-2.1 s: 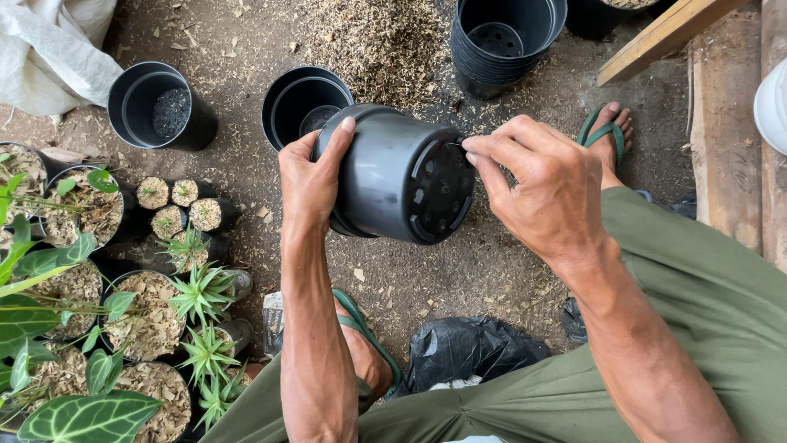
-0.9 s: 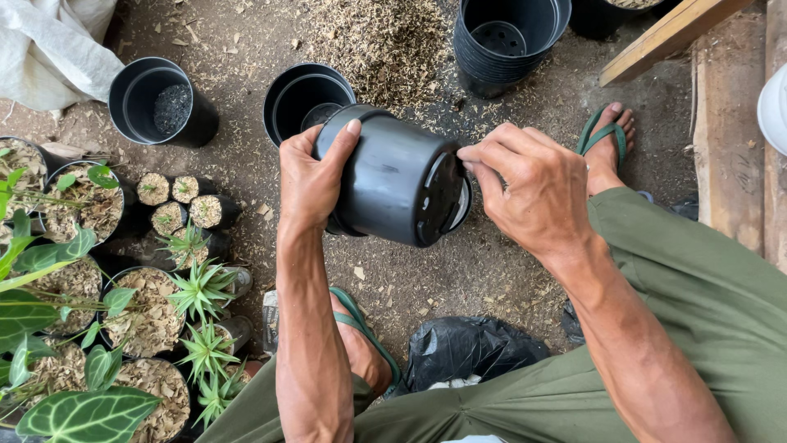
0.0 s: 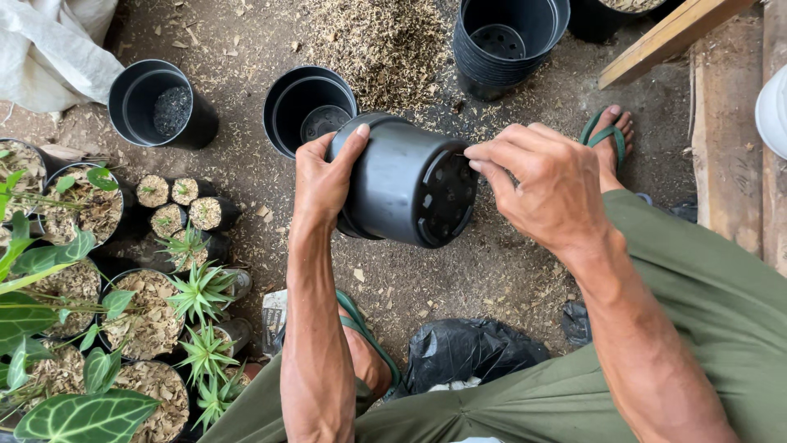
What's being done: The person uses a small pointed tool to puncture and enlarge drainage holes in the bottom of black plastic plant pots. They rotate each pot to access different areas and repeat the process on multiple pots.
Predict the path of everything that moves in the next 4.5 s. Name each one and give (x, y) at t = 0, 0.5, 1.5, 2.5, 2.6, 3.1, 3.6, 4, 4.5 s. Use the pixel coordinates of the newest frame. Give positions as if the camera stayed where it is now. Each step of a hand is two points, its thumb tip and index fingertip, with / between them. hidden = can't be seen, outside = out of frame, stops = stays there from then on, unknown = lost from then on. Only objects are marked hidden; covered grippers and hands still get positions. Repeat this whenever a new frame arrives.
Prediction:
black plastic plant pot: (401, 181) (397, 180) (406, 169) (409, 145) (409, 145) (413, 149) (399, 157) (393, 163) (394, 163)
small pointed metal tool: (470, 156) (493, 169) (479, 165) (465, 144) (466, 144) (488, 173) (478, 139) (494, 151) (494, 153)
left hand: (364, 130)/(369, 138) (354, 131)/(364, 137) (353, 131)/(365, 135) (360, 141)/(367, 142) (361, 141)/(368, 142) (366, 144)/(372, 144) (355, 136)/(359, 138) (336, 128)/(347, 133) (340, 128)/(350, 134)
right hand: (476, 164)/(474, 153) (466, 169)/(466, 158) (467, 160)/(464, 152) (471, 155)/(464, 155) (472, 153)/(464, 154) (483, 143)/(472, 152) (482, 140)/(477, 143) (479, 154)/(481, 143) (477, 153)/(477, 142)

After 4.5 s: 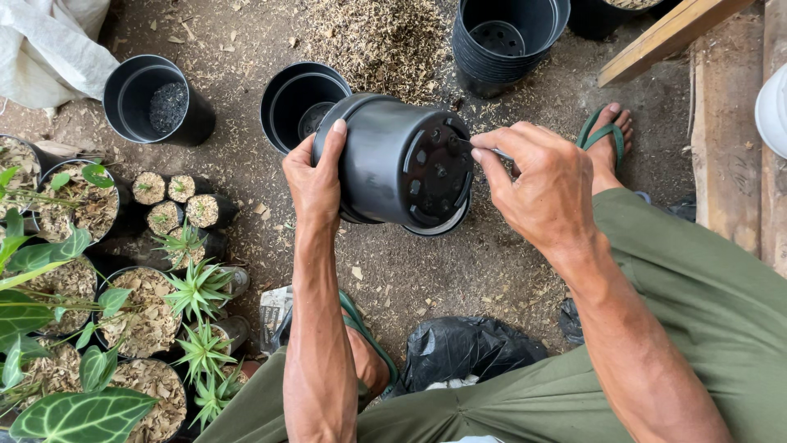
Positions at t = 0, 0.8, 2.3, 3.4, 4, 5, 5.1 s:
black plastic plant pot: (393, 161) (390, 164) (392, 166) (412, 156) (415, 154) (403, 131) (404, 130)
small pointed metal tool: (494, 151) (466, 152) (496, 166) (507, 160) (499, 158) (461, 150) (462, 151)
left hand: (339, 126)/(349, 131) (340, 127)/(347, 131) (340, 129)/(351, 133) (348, 142)/(367, 130) (380, 150)/(389, 147) (372, 153)/(379, 147) (375, 155)/(383, 152)
right hand: (477, 152)/(477, 140) (478, 161)/(477, 150) (473, 166)/(475, 156) (477, 154)/(478, 144) (475, 159)/(475, 146) (464, 163)/(459, 159) (462, 162)/(458, 163)

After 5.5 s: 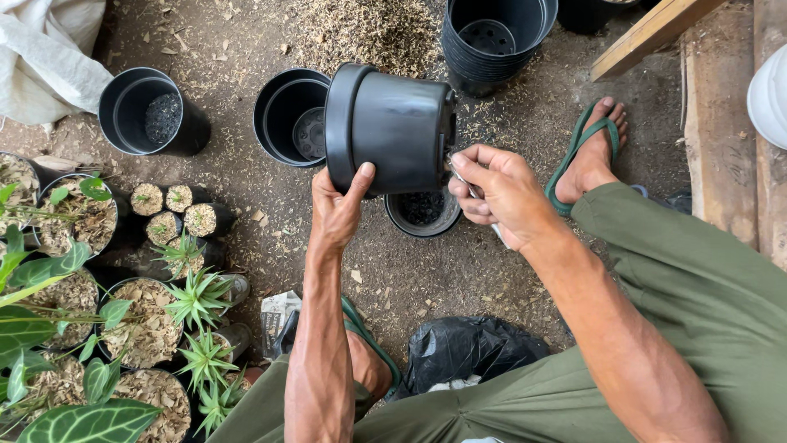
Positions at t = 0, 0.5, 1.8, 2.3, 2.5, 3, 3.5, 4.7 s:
black plastic plant pot: (389, 132) (392, 149) (383, 176) (387, 174) (388, 176) (383, 175) (391, 172) (395, 167)
small pointed metal tool: (476, 194) (484, 147) (454, 150) (447, 150) (454, 153) (472, 160) (489, 167) (482, 168)
left hand: (370, 166)/(376, 162) (358, 153)/(364, 144) (330, 133)/(343, 139) (340, 130)/(347, 135) (346, 131)/(350, 134) (349, 132)/(351, 132) (346, 134)/(351, 132) (365, 147)/(373, 142)
right hand: (457, 160)/(455, 169) (454, 148)/(455, 155) (463, 157)/(459, 142) (459, 163)/(456, 150) (461, 160)/(454, 149) (461, 166)/(459, 157) stops

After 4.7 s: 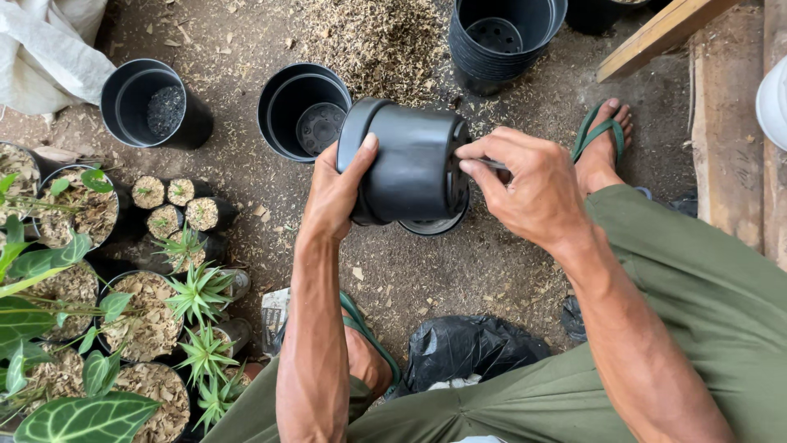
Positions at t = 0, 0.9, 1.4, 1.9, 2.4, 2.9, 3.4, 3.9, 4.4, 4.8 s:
black plastic plant pot: (401, 162) (399, 149) (381, 150) (398, 158) (384, 178) (389, 178) (383, 183) (384, 185) (394, 193) (397, 191)
small pointed metal tool: (489, 164) (452, 157) (465, 173) (478, 188) (450, 149) (440, 150) (454, 159) (467, 168) (480, 176) (454, 169)
left hand: (372, 141)/(380, 137) (367, 146)/(371, 143) (354, 142)/(353, 136) (363, 141)/(361, 134) (327, 136)/(339, 143) (341, 134)/(349, 142) (349, 136)/(350, 146) (354, 140)/(357, 143) (356, 146)/(361, 151) (358, 145)/(362, 148)
right hand: (465, 162)/(464, 152) (456, 167)/(453, 162) (468, 149)/(462, 159) (452, 162)/(453, 177) (459, 163)/(454, 145) (454, 161)/(450, 146) (458, 161)/(454, 148) (454, 170)/(454, 162) (457, 178)/(452, 170) (459, 174)/(462, 167)

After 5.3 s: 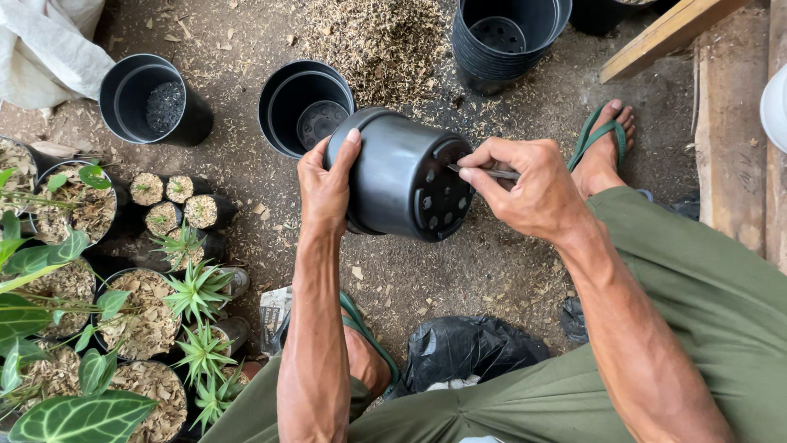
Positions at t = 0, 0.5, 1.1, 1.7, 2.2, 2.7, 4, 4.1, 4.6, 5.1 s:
black plastic plant pot: (401, 174) (403, 153) (400, 142) (408, 168) (395, 176) (392, 177) (398, 172) (398, 170) (415, 138) (409, 160)
small pointed metal tool: (489, 172) (454, 152) (493, 192) (497, 149) (481, 150) (456, 154) (491, 167) (493, 168) (493, 164) (493, 160)
left hand: (355, 133)/(360, 131) (353, 137)/(359, 133) (365, 148)/(362, 137) (361, 140)/(367, 140) (339, 135)/(353, 146) (342, 133)/(350, 140) (341, 136)/(351, 135) (341, 135)/(351, 135) (367, 159)/(371, 144) (368, 148)/(378, 142)
right hand: (464, 171)/(464, 164) (459, 159)/(458, 153) (475, 151)/(470, 163) (465, 142)/(463, 139) (469, 155)/(468, 139) (467, 157)/(463, 150) (466, 163)/(463, 151) (464, 158)/(461, 148) (481, 141)/(474, 130) (465, 157)/(461, 145)

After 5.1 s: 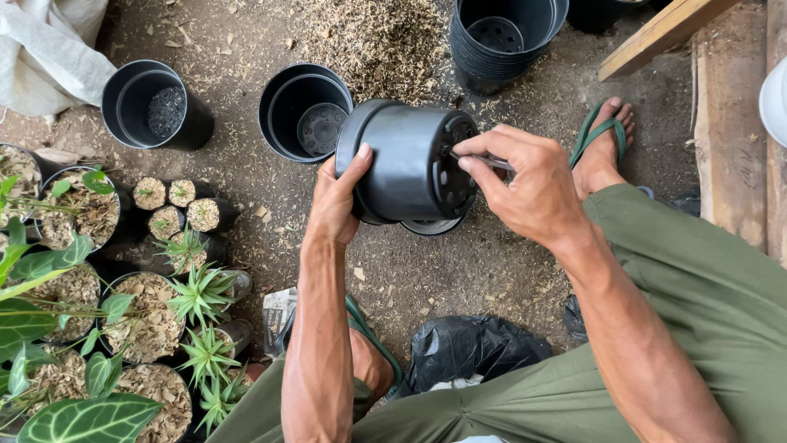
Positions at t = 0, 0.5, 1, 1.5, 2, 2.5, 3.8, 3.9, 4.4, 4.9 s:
black plastic plant pot: (407, 162) (403, 159) (392, 137) (390, 162) (374, 175) (382, 184) (385, 189) stops
small pointed metal tool: (489, 161) (487, 171) (476, 201) (472, 155) (459, 155) (442, 155) (477, 173) (478, 174) (449, 169) (481, 178)
left hand: (367, 151)/(377, 145) (364, 151)/(371, 144) (377, 161)/(379, 156) (358, 152)/(359, 146) (319, 146)/(330, 145) (334, 144)/(344, 149) (341, 147)/(346, 147) (342, 147)/(347, 146) (346, 149)/(350, 152) (341, 147)/(350, 146)
right hand: (463, 159)/(458, 147) (461, 165)/(458, 159) (459, 163)/(453, 168) (451, 158)/(451, 163) (470, 143)/(461, 148) (453, 164)/(449, 151) (455, 179)/(452, 169) (456, 180)/(452, 169) (455, 175)/(456, 168) (455, 179)/(458, 174)

